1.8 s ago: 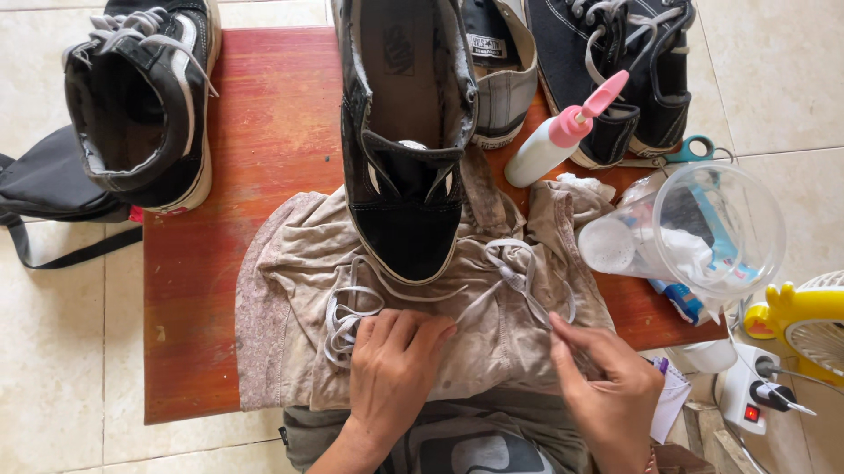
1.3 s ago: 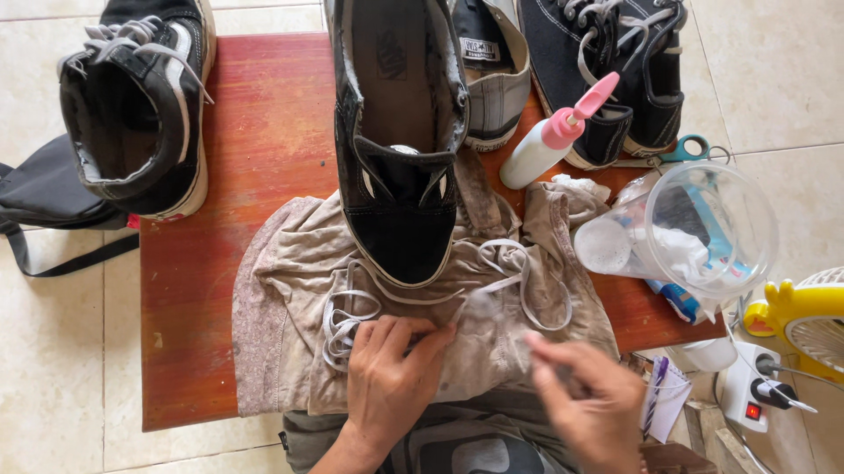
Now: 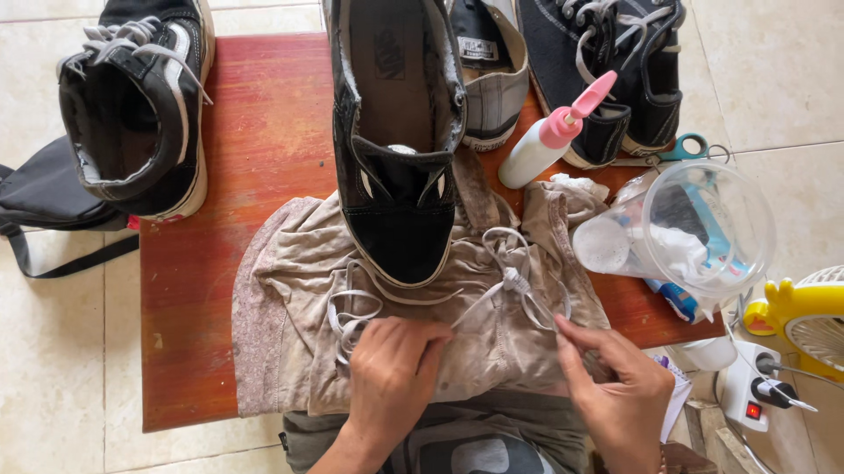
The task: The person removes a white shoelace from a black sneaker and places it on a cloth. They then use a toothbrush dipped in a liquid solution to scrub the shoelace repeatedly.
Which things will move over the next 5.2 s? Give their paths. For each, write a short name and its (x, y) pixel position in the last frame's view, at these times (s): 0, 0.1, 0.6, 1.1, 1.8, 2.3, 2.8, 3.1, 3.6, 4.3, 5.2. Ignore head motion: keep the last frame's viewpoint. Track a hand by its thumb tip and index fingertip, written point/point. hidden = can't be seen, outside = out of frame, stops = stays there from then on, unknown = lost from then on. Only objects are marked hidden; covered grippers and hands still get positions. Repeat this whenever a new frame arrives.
clear toothbrush: (551, 316) (548, 325) (567, 313) (652, 330) (737, 253) (693, 230) (745, 291) (749, 295) (796, 299) (771, 334) (534, 337)
white shoelace: (455, 324) (458, 319) (455, 309) (457, 313) (448, 324) (469, 313) stops
left hand: (439, 330)/(440, 333) (438, 324)/(445, 330) (425, 321)/(441, 310) (431, 327)/(446, 316) (422, 328)/(440, 322) (443, 314)/(461, 307) (446, 318)/(461, 312) (443, 321)/(461, 314) (449, 321)/(457, 316) (455, 322)/(456, 321) (446, 337)/(456, 322)
right hand: (557, 342)/(556, 322) (570, 343)/(568, 324) (586, 334)/(582, 315) (659, 348)/(667, 336) (698, 246)/(752, 266) (716, 227)/(697, 238) (829, 364)/(807, 345) (838, 361)/outside (838, 354)/(829, 309) (772, 356)/(792, 351) (556, 375)/(536, 338)

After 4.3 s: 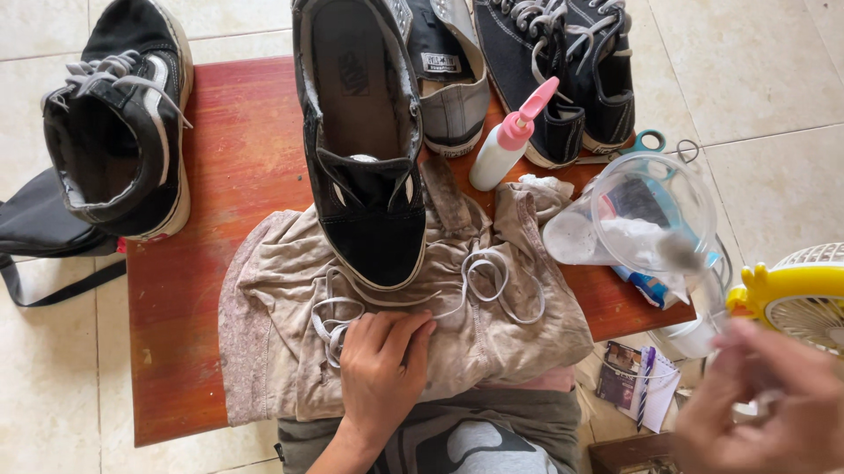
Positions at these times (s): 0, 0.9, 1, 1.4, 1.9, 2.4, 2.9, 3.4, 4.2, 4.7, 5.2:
clear toothbrush: (712, 309) (505, 330) (512, 313) (528, 304) (503, 316) (503, 313) (503, 313) (503, 313) (509, 322) (487, 341) (507, 306)
white shoelace: (439, 316) (438, 314) (439, 312) (431, 310) (416, 313) (419, 310) (407, 307) (422, 325) (429, 303) stops
left hand: (425, 320)/(425, 318) (418, 335)/(427, 320) (404, 347)/(429, 318) (409, 321)/(416, 327) (381, 335)/(391, 311) (414, 347)/(393, 299) (353, 342)/(362, 313) (409, 328)/(404, 326) (411, 308)/(415, 310) (420, 316)/(415, 323) (419, 320)/(418, 322)
right hand: (715, 330)/(730, 323) (528, 366)/(505, 331) (536, 357)/(516, 322) (548, 353)/(530, 317) (541, 351)/(509, 316) (537, 346)/(510, 313) (537, 345)/(510, 313) (530, 342)/(511, 315) (534, 359)/(515, 325) (517, 368)/(491, 338) (535, 348)/(508, 312)

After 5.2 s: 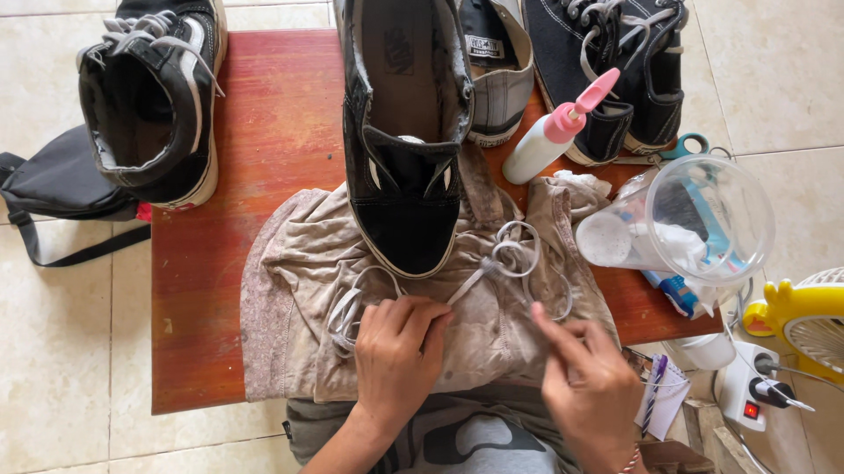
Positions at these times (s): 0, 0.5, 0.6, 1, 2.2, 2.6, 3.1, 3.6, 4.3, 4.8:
clear toothbrush: (530, 304) (525, 316) (497, 338) (494, 338) (534, 310) (523, 317) (518, 310) (456, 312) (515, 279) (496, 263)
white shoelace: (454, 300) (444, 309) (443, 309) (446, 311) (450, 309) (447, 306) (438, 307) (439, 319) (484, 268) (456, 318)
left hand: (442, 312)/(441, 314) (428, 324)/(430, 314) (428, 320)/(428, 320) (435, 320)/(422, 330) (442, 320)/(434, 321) (424, 324)/(435, 311) (422, 322)/(422, 299) (434, 331)/(424, 312) (436, 315)/(434, 276) (449, 326)/(440, 322)
right hand: (555, 349)/(532, 310) (550, 354)/(533, 317) (533, 363)/(511, 329) (527, 367)/(498, 333) (555, 350)/(538, 314) (546, 348)/(526, 318) (548, 337)/(527, 306) (467, 316)/(457, 308) (522, 276)/(508, 258) (513, 276)/(501, 254)

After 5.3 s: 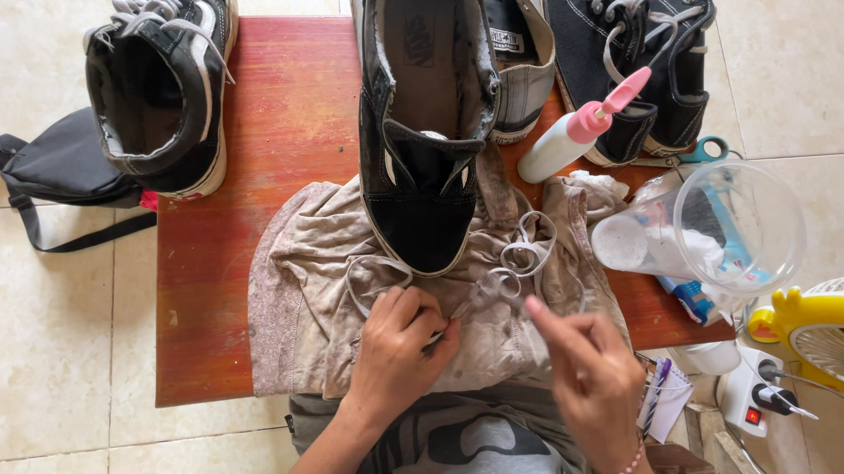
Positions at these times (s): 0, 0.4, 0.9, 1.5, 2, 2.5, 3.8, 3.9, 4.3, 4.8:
clear toothbrush: (534, 323) (528, 323) (543, 311) (533, 317) (531, 328) (553, 307) (546, 292) (513, 328) (514, 325) (544, 299)
left hand: (455, 315)/(436, 333) (450, 318)/(434, 336) (450, 321)/(432, 339) (451, 317)/(433, 336) (448, 313)/(431, 332) (447, 312)/(443, 312) (458, 321)/(452, 328) (457, 318)/(450, 324) (456, 319)/(455, 318) (456, 317)/(450, 323)
right hand: (540, 336)/(536, 301) (553, 347)/(540, 316) (564, 349)/(546, 312) (559, 355)/(537, 318) (558, 349)/(541, 317) (570, 336)/(560, 304) (568, 338)/(554, 297) (549, 347)/(530, 310) (543, 347)/(525, 313) (568, 338)/(552, 298)

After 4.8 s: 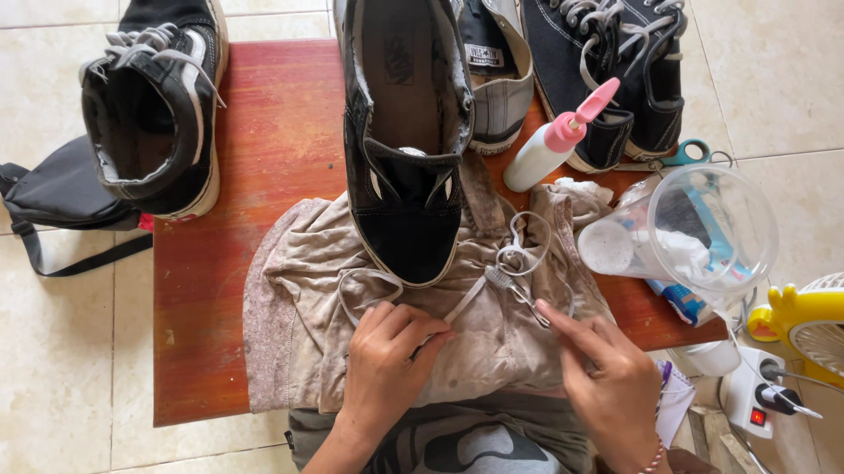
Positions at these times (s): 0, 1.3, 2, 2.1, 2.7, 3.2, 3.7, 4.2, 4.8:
clear toothbrush: (534, 305) (514, 331) (534, 313) (505, 335) (534, 306) (505, 337) (535, 304) (508, 304) (503, 263)
left hand: (448, 326)/(441, 333) (435, 324)/(448, 314) (431, 318)/(436, 326) (433, 319)/(435, 324) (447, 320)/(429, 334) (433, 326)/(439, 324) (427, 317)/(429, 326) (434, 316)/(427, 328) (435, 324)/(434, 321)
right hand: (560, 343)/(541, 304) (543, 354)/(524, 322) (559, 341)/(543, 304) (540, 352)/(522, 318) (556, 342)/(538, 306) (534, 357)/(517, 324) (558, 342)/(542, 304) (495, 323)/(505, 290) (494, 291)/(509, 251)

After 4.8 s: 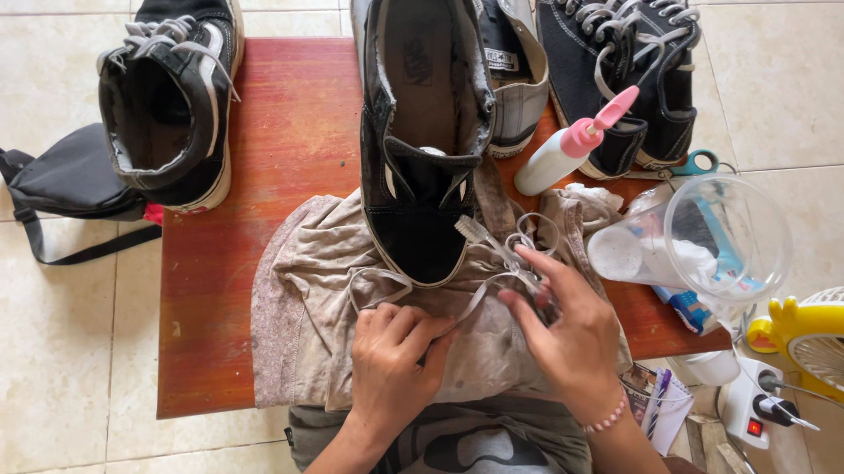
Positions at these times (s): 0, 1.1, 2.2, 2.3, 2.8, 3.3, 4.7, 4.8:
clear toothbrush: (517, 266) (539, 317) (523, 320) (538, 297) (533, 313) (504, 336) (531, 310) (531, 314)
left hand: (448, 325)/(448, 322) (451, 322)/(442, 336) (465, 324)/(446, 329) (464, 324)/(448, 325) (450, 323)/(442, 323) (451, 318)/(440, 325) (442, 320)/(443, 324) (443, 318)/(439, 325)
right hand: (507, 294)/(524, 254) (554, 353)/(542, 318) (541, 345)/(529, 314) (553, 334)/(544, 301) (551, 337)/(541, 304) (532, 356)/(516, 325) (548, 343)/(533, 312) (551, 341)/(537, 309)

